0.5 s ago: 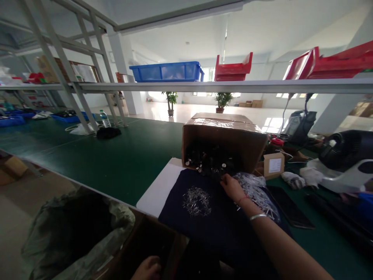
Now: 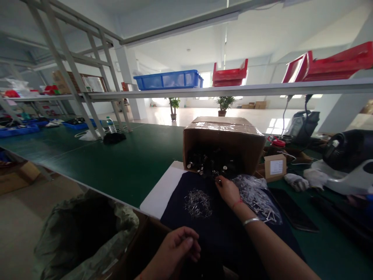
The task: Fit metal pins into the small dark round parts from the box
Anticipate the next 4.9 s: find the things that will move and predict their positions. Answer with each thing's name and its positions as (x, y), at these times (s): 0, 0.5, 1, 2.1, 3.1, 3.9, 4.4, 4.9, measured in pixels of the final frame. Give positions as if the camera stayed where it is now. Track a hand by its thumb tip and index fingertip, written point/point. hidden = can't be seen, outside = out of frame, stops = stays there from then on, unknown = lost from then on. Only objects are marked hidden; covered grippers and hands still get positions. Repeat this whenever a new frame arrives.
dark round part with metal cap: (219, 181) (205, 242) (184, 242) (196, 241) (208, 248) (222, 242) (216, 235) (213, 236)
thin metal hand tool: hidden hidden hidden hidden outside (275, 263) hidden hidden
left hand: (194, 236)/(198, 238) (192, 241)/(207, 221) (173, 229)/(192, 229) (186, 227)/(203, 230) (203, 243)/(214, 236) (230, 257)/(227, 240) (228, 248)/(220, 240) (220, 247)/(217, 231)
right hand: (217, 182)/(215, 181) (219, 255)/(208, 246) (210, 230)/(203, 226) (214, 229)/(212, 235) (214, 252)/(211, 264) (245, 276)/(226, 257) (251, 212)/(250, 215) (230, 227)/(229, 234)

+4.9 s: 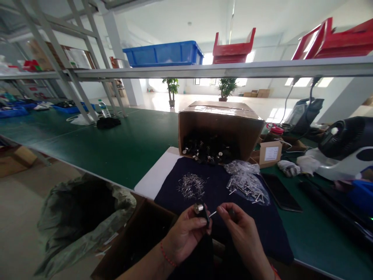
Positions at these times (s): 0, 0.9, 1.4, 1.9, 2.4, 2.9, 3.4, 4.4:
dark round part with metal cap: (202, 214) (204, 202) (209, 203) (210, 203) (213, 206) (198, 218) hidden hidden
thin metal hand tool: hidden hidden (238, 198) (227, 201) (229, 199) (235, 212) (229, 212) (230, 211)
left hand: (208, 223)/(207, 210) (209, 213)/(209, 207) (211, 217)/(213, 210) (211, 216)/(213, 209) (212, 217)/(217, 212) (202, 230)/(202, 223) (154, 226)/(147, 230) (200, 166)/(200, 161)
right hand: (218, 206)/(218, 212) (214, 208)/(214, 217) (233, 185)/(227, 205) (225, 184)/(224, 201) (224, 186)/(220, 204) (244, 193)/(236, 205) (236, 193)/(232, 207) (234, 194)/(227, 200)

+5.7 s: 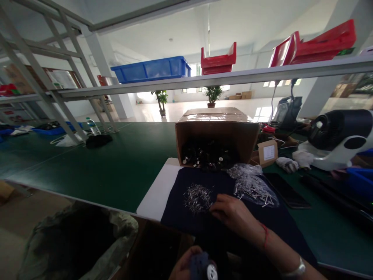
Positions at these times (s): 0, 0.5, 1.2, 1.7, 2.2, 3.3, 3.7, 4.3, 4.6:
dark round part with metal cap: hidden (196, 259) (205, 246) (208, 247) (210, 247) (217, 247) (218, 240) (215, 226) (216, 226)
thin metal hand tool: hidden hidden (216, 221) (221, 222) (224, 225) (239, 243) (249, 232) (238, 210) (245, 232)
right hand: (215, 217)/(210, 220) (212, 210)/(214, 217) (211, 245)/(214, 259) (216, 244)/(217, 258) (223, 248)/(217, 255) (232, 262)/(224, 261) (246, 252)/(230, 239) (241, 208)/(239, 214) (235, 230)/(229, 233)

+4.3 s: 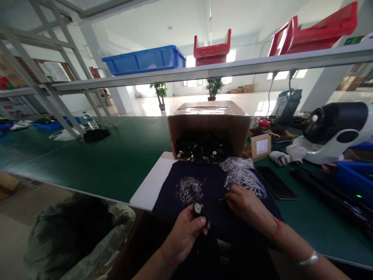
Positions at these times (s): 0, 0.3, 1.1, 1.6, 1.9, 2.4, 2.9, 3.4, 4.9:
dark round part with metal cap: (200, 212) (200, 212) (208, 204) (212, 204) (214, 206) (189, 233) hidden hidden hidden
thin metal hand tool: (226, 199) (228, 218) (226, 208) (225, 201) (228, 198) (233, 211) (230, 211) (233, 212) hidden
left hand: (209, 219)/(205, 214) (207, 218)/(206, 213) (213, 216)/(213, 210) (215, 217)/(216, 212) (215, 218)/(217, 215) (197, 241)/(196, 237) (149, 228)/(143, 234) (201, 171)/(204, 166) (169, 230)/(181, 218)
right hand: (229, 198)/(227, 203) (220, 216)/(214, 219) (223, 198)/(226, 214) (222, 182)/(229, 200) (223, 183)/(230, 203) (244, 190)/(244, 209) (238, 191)/(239, 210) (239, 193)/(240, 213) (204, 197)/(203, 204)

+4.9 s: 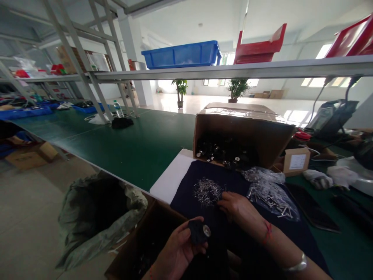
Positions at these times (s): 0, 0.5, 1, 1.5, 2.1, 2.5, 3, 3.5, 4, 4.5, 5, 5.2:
dark round part with metal cap: (199, 232) (205, 231) (219, 234) (220, 238) (223, 237) (233, 236) (234, 234) (225, 227) (229, 222) (228, 212) (231, 210) (233, 211)
thin metal hand tool: hidden hidden (236, 219) (239, 222) (239, 226) (256, 238) (260, 230) (261, 227) (261, 224) (248, 210) (252, 213) (254, 214)
long silver pin: hidden hidden hidden hidden hidden hidden hidden hidden (240, 233) (235, 222) hidden hidden
left hand: (191, 230)/(200, 221) (197, 228)/(206, 220) (214, 235)/(222, 226) (222, 250)/(224, 225) (224, 257)/(226, 223) (228, 251)/(226, 217) (246, 249)/(238, 235) (237, 239)/(228, 231) (238, 232)/(233, 223) (237, 223)/(232, 218) (235, 224)/(235, 219) (236, 225)/(236, 220)
right hand: (223, 203)/(222, 211) (227, 202)/(224, 205) (227, 238)/(227, 250) (232, 242)/(229, 253) (234, 248)/(230, 259) (244, 259)/(237, 255) (253, 252)/(239, 239) (255, 202)/(257, 207) (250, 238)/(244, 240) (241, 225)/(235, 225) (258, 202)/(259, 223) (256, 193)/(258, 214)

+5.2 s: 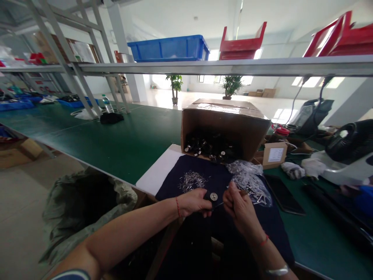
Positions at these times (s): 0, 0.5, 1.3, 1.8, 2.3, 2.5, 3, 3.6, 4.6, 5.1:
dark round part with metal cap: (212, 198) (214, 201) (211, 194) (150, 237) hidden hidden hidden hidden hidden hidden
dark round part with metal cap: hidden hidden hidden hidden hidden hidden (214, 190) (180, 232) (178, 225) (182, 227)
thin metal hand tool: (228, 200) (231, 197) (246, 211) (244, 212) (246, 213) (247, 212) (225, 213) (198, 213) hidden hidden
left hand: (213, 210)/(214, 206) (215, 211)/(216, 209) (212, 207)/(211, 200) (165, 235)/(159, 234) (176, 173)/(179, 172) (218, 168)/(220, 164) (210, 190)/(214, 189) (170, 234)/(182, 218) (170, 223)/(180, 215) (174, 224)/(184, 216)
right hand: (230, 180)/(232, 200) (226, 179)/(229, 198) (257, 197)/(253, 215) (253, 198)/(249, 216) stops

